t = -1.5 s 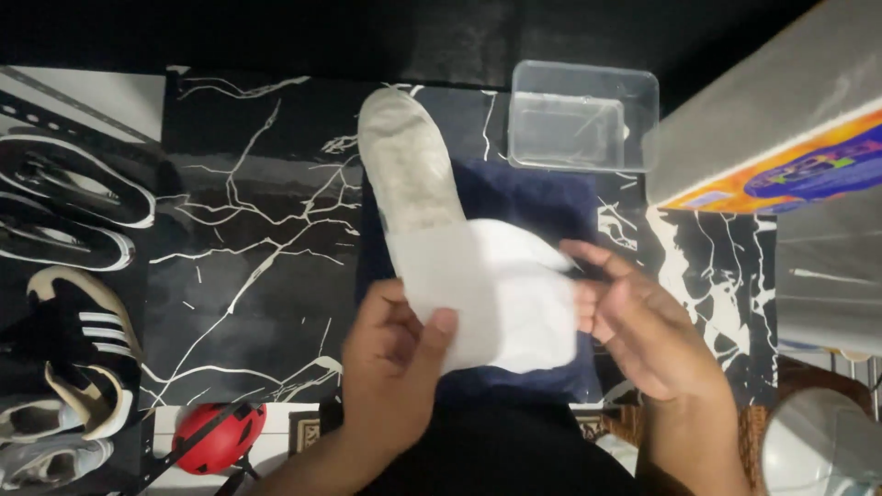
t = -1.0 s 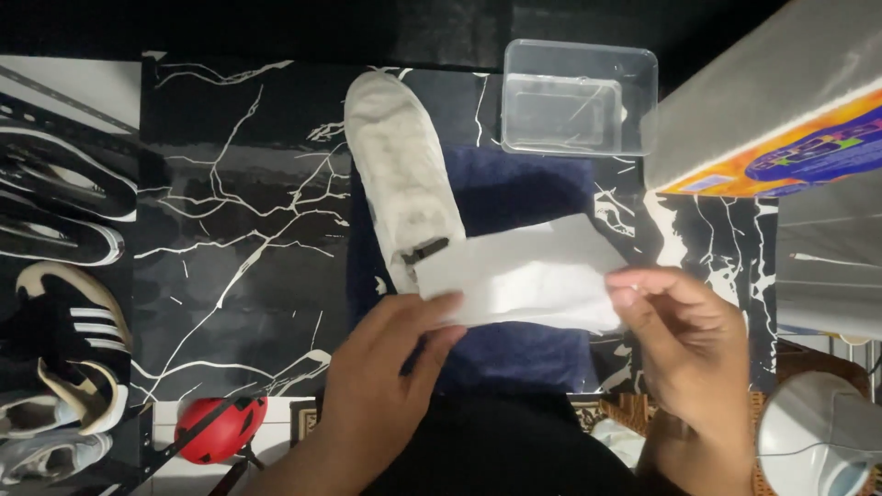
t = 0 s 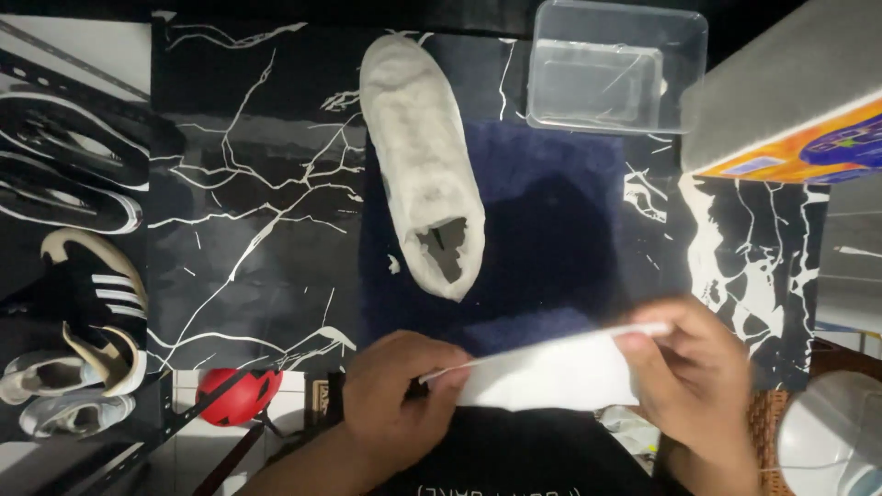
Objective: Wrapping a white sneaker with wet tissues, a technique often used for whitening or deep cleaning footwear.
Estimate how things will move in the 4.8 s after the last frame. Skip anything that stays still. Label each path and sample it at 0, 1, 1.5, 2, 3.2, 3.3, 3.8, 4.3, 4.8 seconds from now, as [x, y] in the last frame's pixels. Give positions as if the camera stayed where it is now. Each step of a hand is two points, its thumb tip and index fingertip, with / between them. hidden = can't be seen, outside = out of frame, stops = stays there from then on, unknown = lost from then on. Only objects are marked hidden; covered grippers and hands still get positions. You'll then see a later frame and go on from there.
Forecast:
white tissue sheet: [544, 371] [451, 298] [459, 317] [451, 299] [451, 291] stops
left hand: [462, 371]/[461, 361] [383, 298]/[391, 286] [391, 320]/[400, 309] [392, 293]/[401, 286] [386, 275]/[369, 251] [382, 309]/[380, 259] [405, 308]/[390, 228] [413, 301]/[386, 214] [387, 268]/[365, 200]
right hand: [627, 338]/[629, 331] [516, 283]/[518, 265] [526, 307]/[523, 296] [508, 259]/[502, 250] [556, 255]/[542, 233] [538, 298]/[522, 250] [515, 277]/[492, 220] [519, 270]/[492, 218] [525, 261]/[504, 212]

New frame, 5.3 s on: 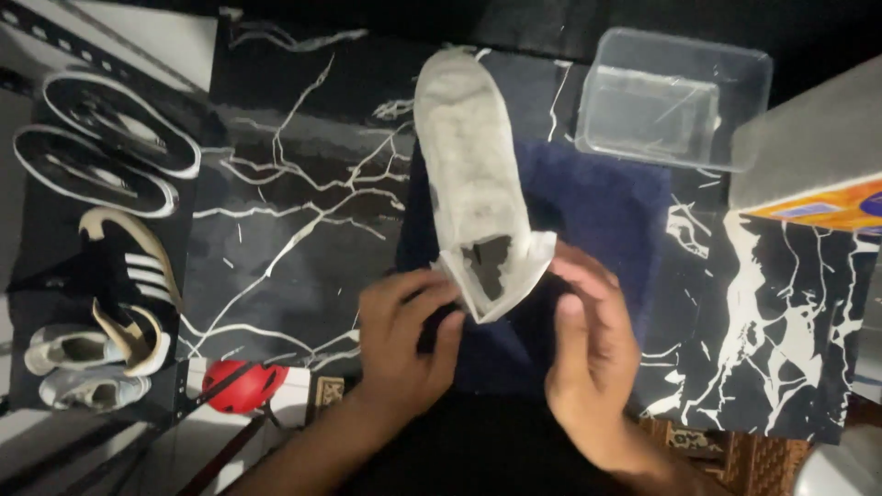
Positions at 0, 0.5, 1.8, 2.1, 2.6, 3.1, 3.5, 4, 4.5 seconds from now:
white tissue sheet: [489, 307] [497, 307] [505, 299] [503, 302] [498, 303] [493, 304] [516, 290] [493, 307] [493, 307]
left hand: [456, 314]/[453, 289] [478, 320]/[474, 287] [496, 313]/[493, 290] [482, 314]/[487, 275] [477, 316]/[463, 272] [475, 303]/[472, 257] [504, 320]/[512, 298] [441, 179]/[446, 116] [455, 186]/[470, 109]
right hand: [572, 299]/[554, 267] [542, 282]/[511, 258] [519, 300]/[520, 291] [535, 261]/[513, 239] [551, 252]/[502, 254] [517, 277]/[500, 289] [577, 272]/[568, 221] [565, 271]/[539, 211] [585, 198]/[562, 147]

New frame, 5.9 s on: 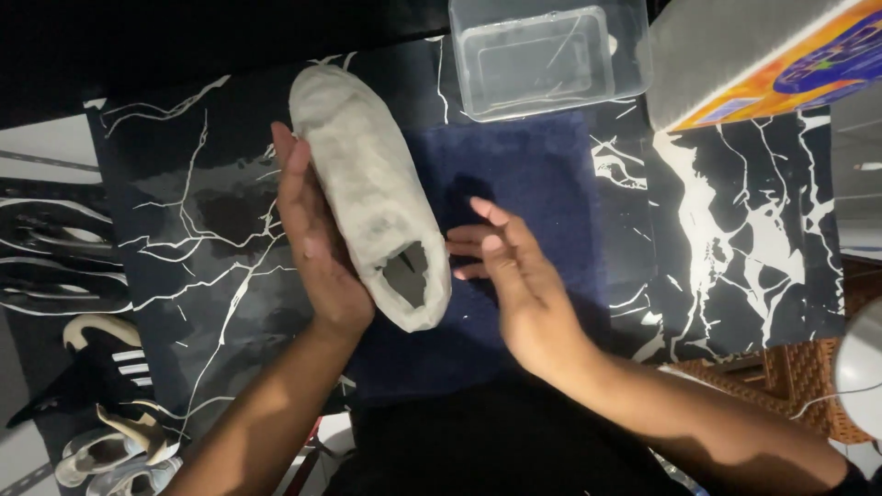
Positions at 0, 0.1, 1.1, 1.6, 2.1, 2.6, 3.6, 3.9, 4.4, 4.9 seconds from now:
left hand: [306, 242]/[299, 148] [309, 245]/[300, 147] [311, 242]/[308, 153] [310, 244]/[309, 152] [309, 241]/[307, 153] [307, 241]/[304, 150] [296, 287]/[285, 210] [271, 304]/[260, 243] [307, 394]/[317, 309] [415, 341]/[376, 335]
right hand: [490, 241]/[468, 205] [484, 247]/[463, 207] [489, 270]/[476, 215] [486, 250]/[470, 206] [503, 255]/[477, 200] [485, 239]/[458, 184] [435, 221]/[426, 159] [465, 208]/[434, 153] [417, 323]/[427, 214] [434, 310]/[432, 197]

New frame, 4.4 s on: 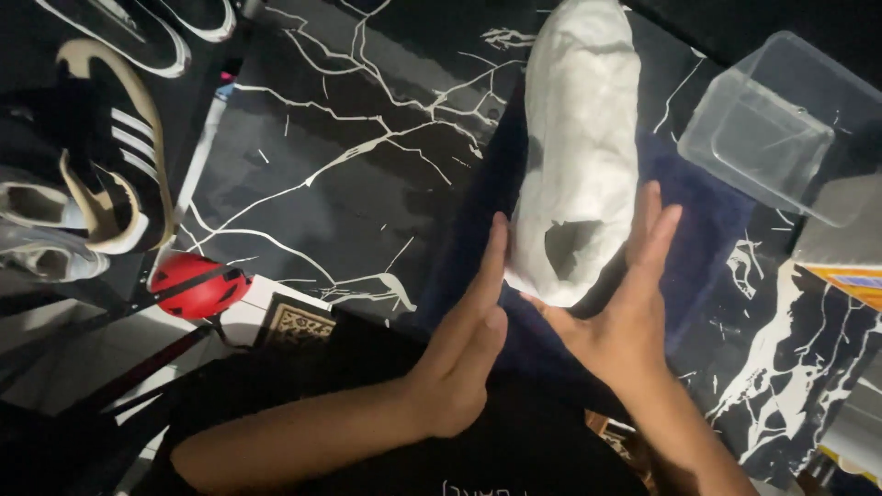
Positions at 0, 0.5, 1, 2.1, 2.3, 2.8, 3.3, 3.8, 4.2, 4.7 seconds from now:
left hand: [493, 310]/[497, 228] [528, 310]/[493, 282] [493, 271]/[494, 286] [485, 247]/[489, 263] [482, 249]/[486, 262] [441, 302]/[475, 206] [502, 285]/[504, 198] [496, 291]/[497, 232] [474, 279]/[496, 240] [457, 277]/[475, 223]
right hand: [530, 294]/[681, 215] [548, 292]/[693, 204] [536, 301]/[684, 211] [524, 293]/[690, 211] [517, 288]/[679, 215] [654, 303]/[695, 229] [643, 284]/[633, 208] [653, 279]/[648, 217] [634, 273]/[630, 207] [640, 273]/[639, 226]

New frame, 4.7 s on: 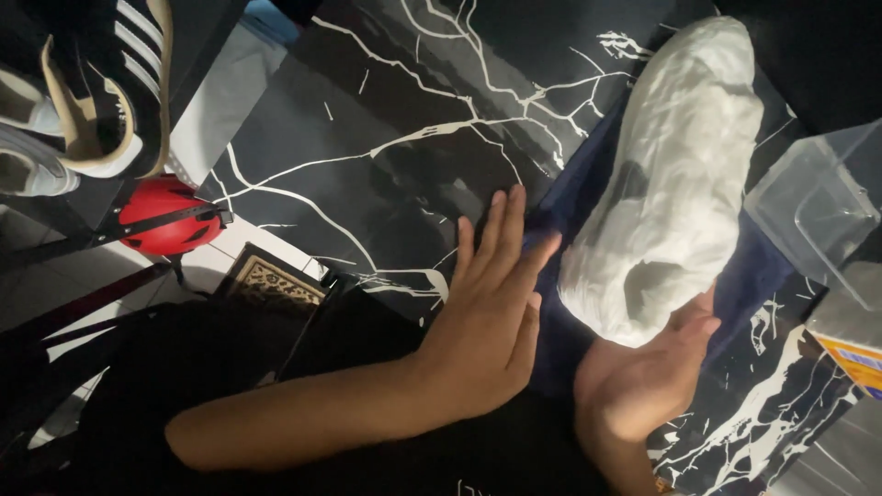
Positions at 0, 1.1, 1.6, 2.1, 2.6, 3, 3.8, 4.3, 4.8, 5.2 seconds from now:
left hand: [530, 295]/[558, 241] [547, 305]/[593, 244] [616, 270]/[630, 201] [638, 287]/[640, 194] [622, 340]/[607, 259] [584, 312]/[560, 286] [592, 319]/[562, 277] [580, 318]/[556, 283] [569, 303]/[555, 282] [577, 305]/[559, 284]
right hand: [716, 328]/[706, 274] [729, 340]/[724, 264] [782, 323]/[763, 249] [757, 308]/[744, 237] [738, 318]/[735, 267] [586, 329]/[743, 277] [601, 327]/[750, 273] [593, 320]/[727, 265] [677, 329]/[774, 292] [674, 345]/[730, 304]

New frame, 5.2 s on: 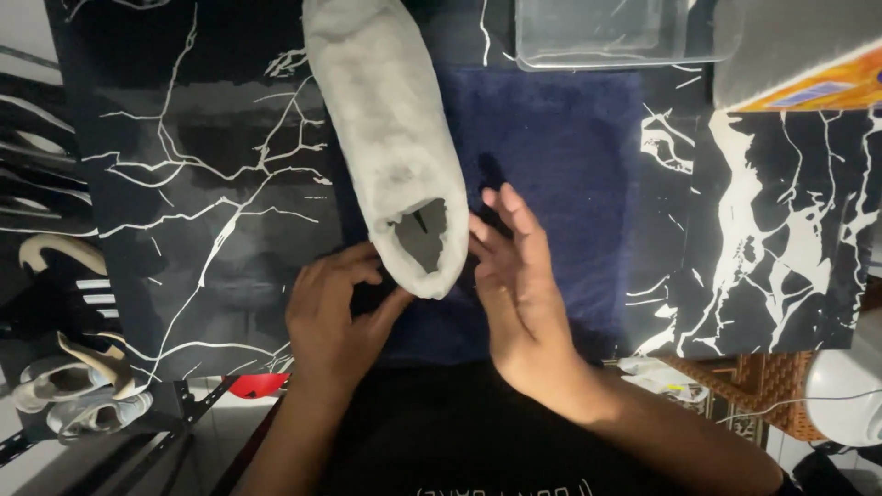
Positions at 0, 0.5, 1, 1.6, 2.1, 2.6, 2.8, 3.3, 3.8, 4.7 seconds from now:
left hand: [416, 280]/[373, 280] [415, 276]/[379, 277] [414, 278]/[378, 279] [420, 285]/[377, 278] [398, 285]/[368, 248] [394, 300]/[355, 271] [377, 297]/[351, 273] [377, 295]/[346, 281] [379, 285]/[351, 276] [308, 291]/[319, 240]
right hand: [485, 268]/[510, 192] [478, 290]/[528, 205] [487, 272]/[523, 189] [512, 251]/[535, 182] [470, 276]/[501, 183] [421, 306]/[470, 202] [417, 297]/[474, 207] [409, 291]/[475, 218] [412, 303]/[483, 214] [460, 300]/[505, 201]

